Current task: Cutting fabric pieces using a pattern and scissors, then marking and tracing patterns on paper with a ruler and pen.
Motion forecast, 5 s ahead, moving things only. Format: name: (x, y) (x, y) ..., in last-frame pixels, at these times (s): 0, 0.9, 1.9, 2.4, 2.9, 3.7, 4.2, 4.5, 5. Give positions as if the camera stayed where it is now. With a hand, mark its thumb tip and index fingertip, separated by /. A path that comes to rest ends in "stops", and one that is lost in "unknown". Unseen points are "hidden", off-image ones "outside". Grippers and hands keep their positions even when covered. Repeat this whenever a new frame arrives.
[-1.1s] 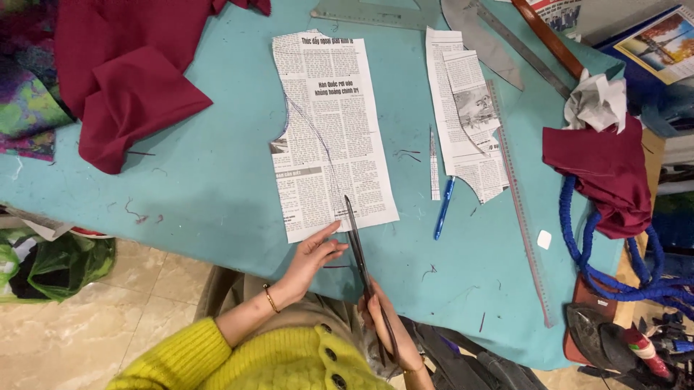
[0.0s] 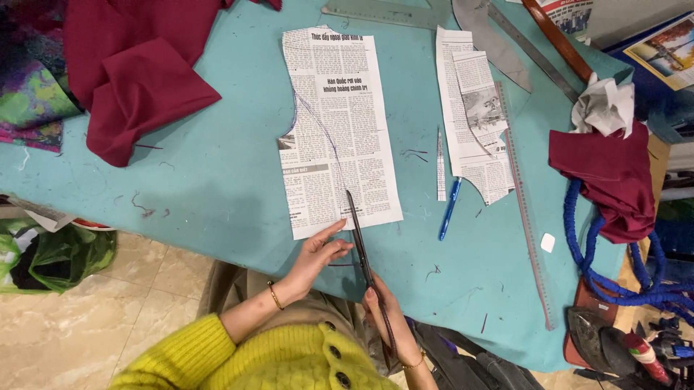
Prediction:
large dark tailor's scissors: (364, 263) (361, 238) (359, 218) (364, 211) (364, 200) (360, 175) (356, 165) (353, 159) (353, 157)
left hand: (341, 242)/(345, 220) (340, 241)/(348, 228) (356, 272)/(369, 263) (307, 139)/(303, 105) (309, 139)/(299, 101) (312, 148)/(291, 84) (309, 135)/(285, 76) (297, 112)/(292, 84) (301, 118)/(288, 79)
right hand: (367, 287)/(359, 264) (362, 259)/(355, 266) (362, 236)/(350, 240) (367, 230)/(375, 246) (371, 217)/(378, 235) (367, 191)/(353, 194) (365, 179)/(350, 184) (363, 175)/(349, 182) (364, 172)/(349, 177)

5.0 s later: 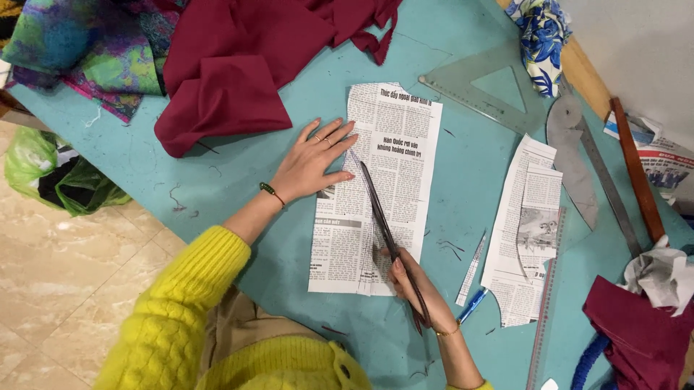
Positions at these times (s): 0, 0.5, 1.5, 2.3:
large dark tailor's scissors: (388, 237) (388, 231) (384, 216) (386, 212)
right hand: (394, 261)/(376, 253) (393, 254)/(378, 250) (390, 229)/(376, 236) (384, 218)/(377, 232)

